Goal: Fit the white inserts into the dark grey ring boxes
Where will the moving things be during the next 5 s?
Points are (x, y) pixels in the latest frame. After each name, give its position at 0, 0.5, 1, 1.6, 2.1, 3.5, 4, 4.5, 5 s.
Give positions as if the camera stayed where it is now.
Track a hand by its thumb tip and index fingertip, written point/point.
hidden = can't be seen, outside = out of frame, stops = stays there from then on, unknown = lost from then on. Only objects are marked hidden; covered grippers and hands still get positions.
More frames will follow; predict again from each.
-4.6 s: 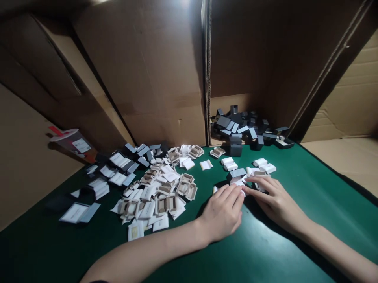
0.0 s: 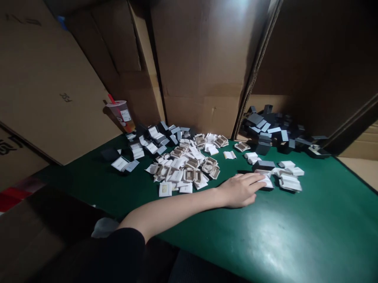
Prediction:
dark grey ring box: (264, 172) (264, 172) (264, 172) (256, 161) (253, 166) (257, 169) (260, 174) (263, 178) (262, 178)
white lid liner: hidden hidden hidden (203, 151) (271, 153) (257, 166) (257, 169) stops
left hand: (257, 195)/(267, 185) (257, 194)/(269, 185) (256, 191)/(265, 180) (256, 193)/(257, 171) (255, 185)/(260, 167) (256, 181)/(250, 153) (257, 185)/(253, 156) (259, 189)/(257, 171) (262, 190)/(256, 178)

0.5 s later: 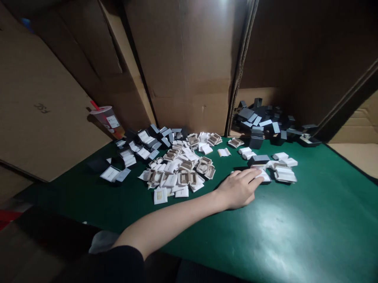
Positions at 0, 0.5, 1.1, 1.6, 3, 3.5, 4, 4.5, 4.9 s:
dark grey ring box: (260, 167) (260, 167) (250, 156) (249, 162) (254, 165) (258, 170) (260, 174) stops
white lid liner: hidden hidden (196, 151) (263, 148) (251, 162) (252, 165) (253, 166) (252, 165) (251, 169)
left hand: (254, 190)/(265, 179) (253, 187)/(261, 175) (253, 189)/(252, 166) (251, 181)/(255, 163) (251, 177)/(244, 149) (253, 181)/(246, 152) (255, 186)/(252, 167) (258, 186)/(251, 174) (261, 192)/(252, 176)

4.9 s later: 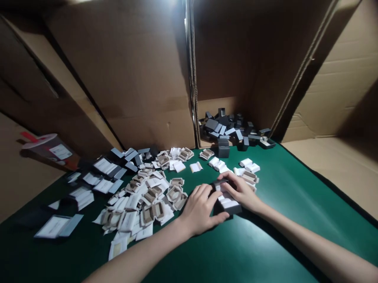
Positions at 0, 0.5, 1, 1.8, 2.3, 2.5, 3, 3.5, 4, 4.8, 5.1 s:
dark grey ring box: (227, 198) (229, 200) (229, 212) (105, 208) (76, 208) (70, 217) (66, 215) (77, 214) stops
white ring cushion insert: hidden hidden hidden hidden hidden hidden hidden hidden (141, 185) (226, 194) (219, 191)
left hand: (232, 215)/(223, 195) (234, 220)/(225, 195) (220, 206)/(222, 189) (100, 208)/(96, 199) (75, 214)/(57, 202) (79, 223)/(71, 206) (83, 222)/(85, 206) (128, 207)/(130, 192) (147, 189)/(146, 174) (224, 185)/(233, 187) (218, 180)/(229, 183)
right hand: (223, 183)/(219, 179) (226, 189)/(221, 183) (223, 201)/(221, 192) (227, 198)/(223, 189) (227, 200)/(225, 193) (227, 201)/(225, 193) (226, 204)/(223, 197) (234, 207)/(231, 206) (240, 215)/(237, 217) (251, 195)/(245, 198) (254, 173)/(250, 168)

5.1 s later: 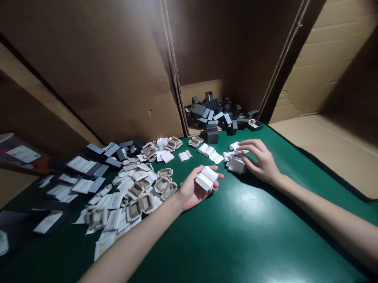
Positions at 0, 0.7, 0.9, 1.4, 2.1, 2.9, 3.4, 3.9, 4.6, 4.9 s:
dark grey ring box: (254, 122) (254, 122) (254, 122) (254, 122) (257, 123) (254, 143) (249, 148) (233, 181) (247, 177) (225, 194)
white lid liner: (191, 200) (191, 200) (191, 200) (191, 200) (191, 200) (191, 200) (191, 200) (191, 169) stops
white ring cushion insert: (207, 178) (206, 179) (207, 179) (206, 179) (208, 180) (212, 181) (230, 205) (227, 206) (220, 185) (226, 174)
white insert with cardboard flaps: (236, 164) (238, 168) (238, 167) (238, 167) (238, 167) (238, 167) (232, 176) (239, 168) (250, 156) (256, 150)
white ring cushion insert: (237, 147) (237, 147) (237, 147) (238, 149) (226, 160) stops
left hand: (205, 167)/(216, 169) (204, 164)/(213, 173) (205, 166)/(213, 172) (205, 167)/(212, 172) (208, 169)/(215, 172) (208, 169)/(215, 171) (227, 194)/(230, 174) (195, 182)/(201, 162) (199, 180)/(205, 162) (200, 181)/(202, 163)
right hand: (241, 156)/(236, 152) (240, 163)/(235, 165) (247, 150)/(242, 154) (247, 148)/(246, 151) (254, 140)/(253, 131) (243, 156)/(235, 156) (244, 158)/(238, 158) (244, 196)/(232, 199) (239, 198)/(235, 201) (226, 214)/(221, 215)

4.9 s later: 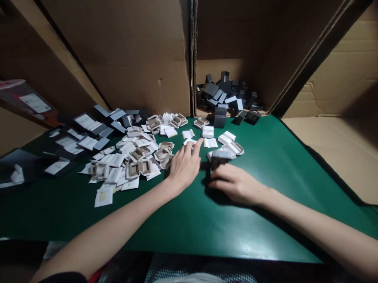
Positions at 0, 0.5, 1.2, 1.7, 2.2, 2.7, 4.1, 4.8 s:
dark grey ring box: (220, 164) (214, 151) (218, 155) (218, 155) (217, 152) stops
white lid liner: (191, 145) (195, 148) (211, 161) (216, 174) (217, 164) (213, 160) (215, 157) (214, 156)
white ring cushion insert: (224, 152) (235, 142) stops
left hand: (197, 158)/(202, 141) (200, 156)/(204, 139) (205, 153)/(202, 141) (209, 156)/(208, 149) (211, 165)/(218, 157) (209, 153)/(215, 149) (220, 169)/(218, 146) (219, 172)/(219, 150)
right hand: (215, 187)/(211, 189) (225, 170)/(212, 169) (224, 171)/(218, 165) (222, 170)/(222, 169) (228, 164)/(224, 164) (231, 164)/(218, 161) (232, 163)/(220, 160) (229, 168)/(214, 164)

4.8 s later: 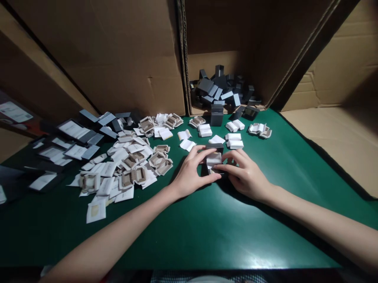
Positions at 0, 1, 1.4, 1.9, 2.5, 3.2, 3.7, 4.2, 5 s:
white ring cushion insert: (234, 141) (234, 141) (234, 141) (234, 141) (234, 141) (234, 142) (233, 145) (223, 162) (215, 163)
left hand: (220, 175)/(218, 151) (222, 180)/(221, 167) (219, 178)/(219, 167) (220, 177)/(218, 170) (219, 176)/(219, 166) (213, 167)/(212, 163) (211, 169)/(211, 157) (214, 172)/(215, 154) (214, 172)/(213, 152)
right hand: (230, 170)/(214, 167) (231, 166)/(218, 167) (226, 171)/(219, 172) (226, 169)/(218, 167) (230, 167)/(216, 165) (237, 148)/(237, 141) (236, 150)/(237, 141) (226, 170)/(222, 160) (228, 165)/(217, 161)

